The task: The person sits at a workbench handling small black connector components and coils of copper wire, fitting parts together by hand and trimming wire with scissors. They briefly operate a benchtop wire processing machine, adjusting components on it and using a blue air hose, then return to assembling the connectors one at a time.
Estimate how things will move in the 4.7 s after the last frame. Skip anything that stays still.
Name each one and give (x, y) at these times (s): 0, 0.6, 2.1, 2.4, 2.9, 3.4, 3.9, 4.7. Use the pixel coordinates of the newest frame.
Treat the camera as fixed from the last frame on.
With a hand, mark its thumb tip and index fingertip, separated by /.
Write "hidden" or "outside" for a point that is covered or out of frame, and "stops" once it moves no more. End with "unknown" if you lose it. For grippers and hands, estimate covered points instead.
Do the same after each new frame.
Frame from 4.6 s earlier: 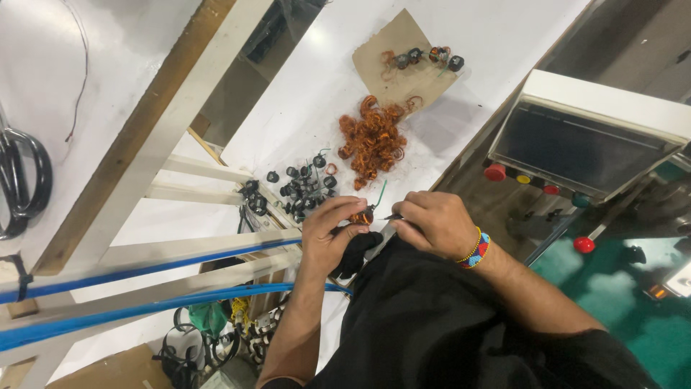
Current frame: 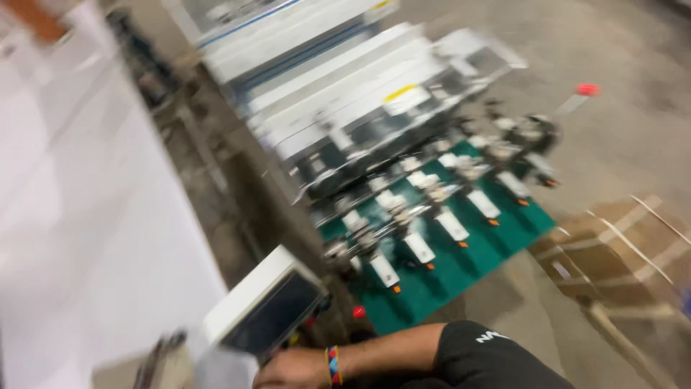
left hand: (212, 352)/(197, 339) outside outside outside outside outside outside outside

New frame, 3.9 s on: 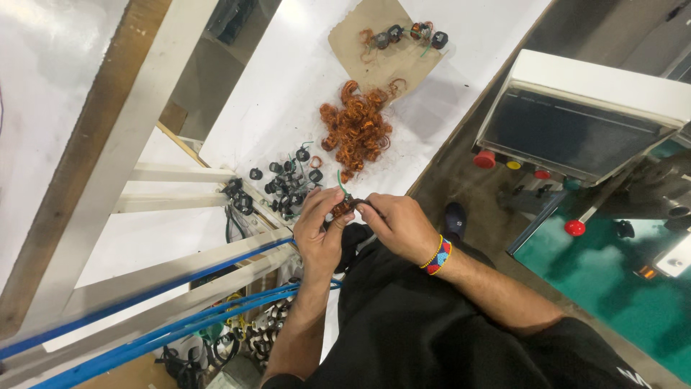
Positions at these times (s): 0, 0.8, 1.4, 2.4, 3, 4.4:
black thread snips: (363, 203) (378, 192) (387, 192) (369, 138) (372, 200) (387, 174)
black coil bobbin with green lead: (344, 206) (362, 207) (367, 212) (323, 165) (351, 199) (368, 194)
left hand: (353, 212)/(341, 195) (370, 218)/(362, 197) (376, 222)/(370, 203) (336, 164)/(318, 151) (360, 208)/(346, 190) (369, 203)/(364, 184)
right hand: (361, 209)/(372, 215) (370, 206)/(362, 203) (380, 204)/(370, 207) (356, 141)/(359, 128) (376, 204)/(370, 190) (379, 187)/(370, 174)

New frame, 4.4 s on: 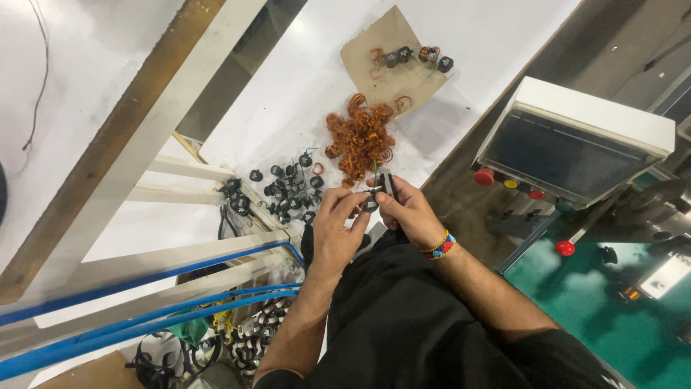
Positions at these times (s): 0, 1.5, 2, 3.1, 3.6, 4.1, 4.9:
black thread snips: (388, 185) (384, 200) (374, 235) (369, 233) (375, 236) (383, 227) (388, 208)
black coil bobbin with green lead: (368, 202) (365, 209) (361, 229) (361, 230) (362, 229) (358, 226) (366, 213)
left hand: (369, 211)/(366, 192) (363, 214)/(360, 199) (354, 233)/(354, 221) (354, 230)/(358, 214) (356, 228)/(360, 214) (353, 229)/(355, 217) (359, 211)/(364, 205)
right hand: (380, 197)/(370, 183) (377, 216)/(377, 191) (375, 242)/(382, 237) (372, 240)/(372, 233) (374, 241)/(383, 236) (370, 244)/(379, 226) (367, 223)/(369, 204)

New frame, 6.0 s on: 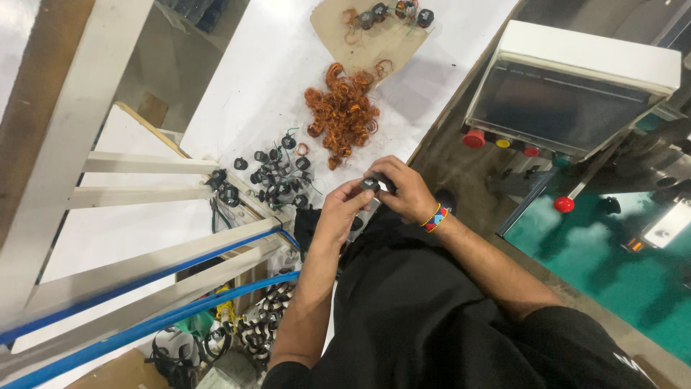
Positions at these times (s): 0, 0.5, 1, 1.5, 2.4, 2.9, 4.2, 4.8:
black thread snips: (385, 182) (386, 187) (401, 167) (387, 156) (328, 189) (386, 194) (404, 121) (374, 135)
black coil bobbin with green lead: (370, 185) (370, 188) (386, 174) (375, 160) hidden hidden hidden hidden
black bobbin with copper winding: (366, 19) (366, 19) (366, 19) (366, 19) (366, 19) (366, 19) (340, 44) (339, 131)
left hand: (368, 192)/(370, 181) (362, 189)/(364, 184) (338, 176)/(343, 170) (362, 155)/(363, 152) (288, 127)/(273, 100) (318, 143)/(315, 129) (349, 45)/(337, 25) (349, 134)/(339, 116)
right hand: (377, 194)/(370, 175) (377, 197)/(371, 179) (382, 187)/(377, 167) (364, 168)/(360, 149) (314, 202)/(320, 190) (370, 202)/(368, 195) (389, 117)/(401, 103) (349, 133)/(349, 118)

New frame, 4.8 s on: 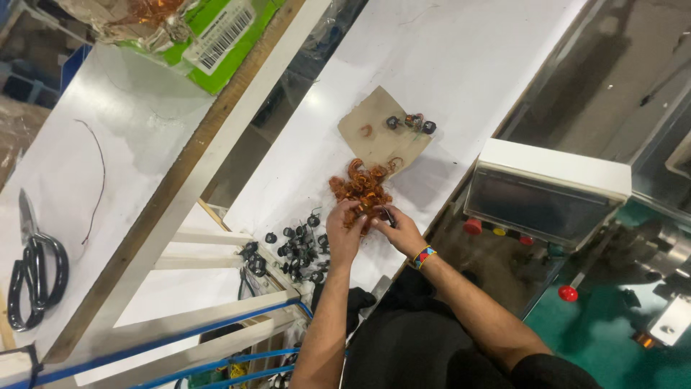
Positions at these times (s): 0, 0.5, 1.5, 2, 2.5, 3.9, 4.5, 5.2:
black thread snips: (389, 217) (386, 214) (371, 236) (366, 241) (376, 258) (373, 258) (379, 279) (376, 270)
black bobbin with copper winding: (357, 213) (365, 216) (347, 239) (350, 247) (360, 264) (354, 264) (362, 283) (351, 270)
left hand: (366, 215)/(358, 200) (377, 228)/(358, 195) (353, 248)/(346, 230) (353, 255)/(350, 237) (356, 269)/(362, 255) (358, 271)/(356, 252) (354, 284)/(366, 273) (354, 278)/(351, 259)
right hand: (366, 215)/(367, 202) (374, 222)/(368, 196) (371, 242)/(374, 233) (367, 247)/(374, 241) (376, 264)/(387, 254) (373, 262)/(383, 259) (385, 281)/(395, 270) (378, 277)/(383, 267)

